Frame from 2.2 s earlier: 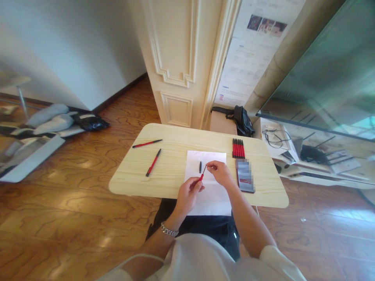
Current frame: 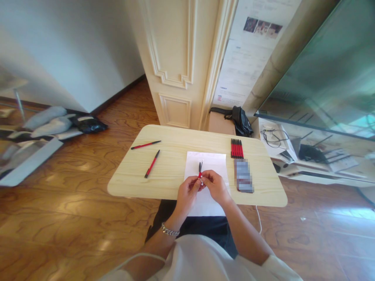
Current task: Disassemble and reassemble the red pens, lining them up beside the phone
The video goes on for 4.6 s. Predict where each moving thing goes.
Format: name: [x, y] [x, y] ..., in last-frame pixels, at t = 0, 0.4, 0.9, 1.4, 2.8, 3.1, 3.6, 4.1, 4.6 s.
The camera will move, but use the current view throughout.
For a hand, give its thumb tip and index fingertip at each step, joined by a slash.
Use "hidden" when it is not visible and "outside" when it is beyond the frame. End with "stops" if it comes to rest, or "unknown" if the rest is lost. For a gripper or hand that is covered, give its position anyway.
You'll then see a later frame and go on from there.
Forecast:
black pen tip: [200, 166] [200, 166] [200, 166] [200, 166] [212, 157] [212, 158] [208, 168] stops
left hand: [201, 181]/[202, 179] [202, 183]/[202, 179] [204, 184]/[204, 181] [204, 185]/[204, 182] [201, 185]/[201, 182] [201, 185]/[202, 182] [203, 183]/[206, 184] stops
right hand: [204, 179]/[202, 176] [210, 171]/[208, 169] [214, 162]/[212, 159] [214, 163]/[212, 160] [215, 156]/[214, 155] [214, 157]/[213, 157] [210, 167]/[208, 166] [209, 171]/[210, 169] [214, 167]/[208, 166]

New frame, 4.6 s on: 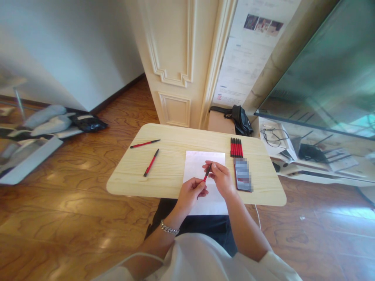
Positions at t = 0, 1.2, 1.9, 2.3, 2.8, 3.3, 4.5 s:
red pen: [205, 178] [206, 180] [205, 180] [202, 173] [228, 170] [230, 170] [228, 162]
left hand: [205, 183]/[205, 185] [208, 184]/[206, 186] [208, 183]/[207, 182] [207, 176]/[208, 172] [205, 184]/[203, 178] [206, 180]/[206, 175] [210, 171]/[212, 165]
right hand: [213, 166]/[207, 165] [211, 167]/[207, 168] [212, 168]/[206, 168] [216, 174]/[215, 174] [239, 157]/[232, 162] [242, 156]/[235, 160] [220, 158]/[219, 159]

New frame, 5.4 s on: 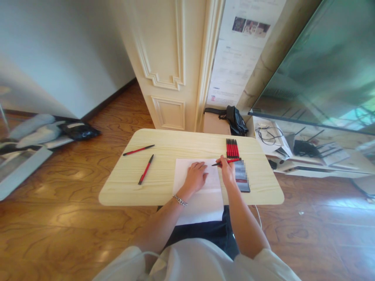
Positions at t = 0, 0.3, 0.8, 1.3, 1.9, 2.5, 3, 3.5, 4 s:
red pen: [227, 162] [229, 166] [233, 167] [214, 175] [245, 148] [238, 149] stops
red pen: [146, 169] [146, 169] [146, 169] [146, 169] [146, 169] [146, 169] [146, 169] [145, 170] [175, 168]
left hand: [206, 174]/[208, 167] [207, 171]/[208, 165] [213, 181]/[213, 178] [214, 174]/[217, 176] [218, 182]/[218, 178] [207, 183]/[208, 180] [173, 175]/[173, 171] [141, 178]/[140, 177] [171, 179]/[171, 178]
right hand: [221, 157]/[217, 162] [230, 158]/[225, 157] [246, 157]/[236, 159] [224, 181]/[223, 179] [244, 153]/[244, 153] [240, 152]/[242, 151] [239, 152]/[241, 152] [233, 164]/[232, 164] [213, 178]/[212, 175]

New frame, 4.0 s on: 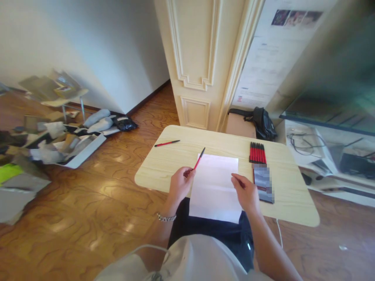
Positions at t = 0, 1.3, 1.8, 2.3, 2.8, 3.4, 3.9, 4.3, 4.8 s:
red pen: [197, 162] [220, 178] [221, 177] [222, 177] [220, 180] [221, 186] stops
left hand: [194, 172]/[193, 171] [213, 182]/[216, 179] [213, 183]/[213, 181] [214, 179]/[215, 177] [223, 179]/[222, 181] [222, 180]/[223, 188] [222, 181]/[225, 185] [222, 181]/[225, 179] [222, 181]/[224, 180]
right hand: [234, 179]/[233, 175] [223, 173]/[223, 172] [223, 170]/[225, 170] [220, 164]/[221, 167] [226, 165]/[221, 164] [229, 166]/[221, 168] [227, 167]/[222, 167] stops

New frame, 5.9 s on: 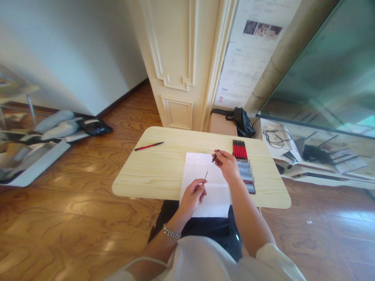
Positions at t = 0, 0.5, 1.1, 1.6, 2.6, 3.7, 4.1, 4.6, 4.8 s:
red pen: [202, 186] [192, 186] [195, 187] [197, 187] [199, 195] [206, 197] [206, 192] [218, 174] [217, 173]
black pen tip: [214, 158] [197, 171] stops
thin ink refill: [206, 176] [192, 174] [195, 174] [200, 175] [207, 172] [209, 169] stops
left hand: [204, 185]/[206, 182] [195, 183]/[196, 180] [198, 182]/[200, 179] [200, 185]/[202, 183] [203, 184]/[205, 184] [208, 185]/[209, 189] [206, 182]/[206, 184] [209, 184]/[207, 183] [207, 188]/[206, 185]
right hand: [217, 154]/[214, 153] [199, 168]/[200, 168] [201, 169]/[199, 173] [204, 170]/[207, 174] [207, 169]/[209, 175] [213, 171]/[211, 171] [212, 176]/[211, 177] [218, 173]/[219, 172] [217, 172]/[219, 171]

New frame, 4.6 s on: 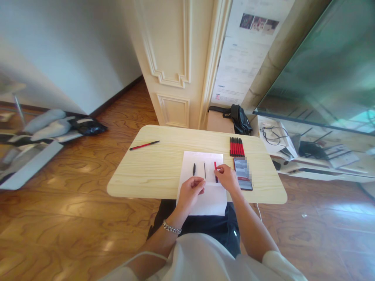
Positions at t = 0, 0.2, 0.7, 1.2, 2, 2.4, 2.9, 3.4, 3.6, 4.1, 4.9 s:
red pen: [216, 172] [215, 171] [215, 169] [215, 168] [200, 175] [200, 176] [202, 178] [202, 179] [202, 180] [199, 179] [201, 180]
left hand: [206, 182]/[204, 181] [205, 186]/[203, 184] [204, 188]/[206, 186] [206, 190]/[205, 186] [202, 180]/[202, 179] [201, 180]/[202, 179] [202, 181]/[204, 178] stops
right hand: [216, 171]/[217, 170] [215, 170]/[216, 169] [223, 171]/[222, 173] [214, 163]/[216, 164] [213, 165]/[210, 163] [211, 167]/[210, 168] [211, 170]/[208, 169] [211, 171]/[207, 169] [208, 165]/[208, 166] [207, 161]/[207, 160] [207, 171]/[205, 173]

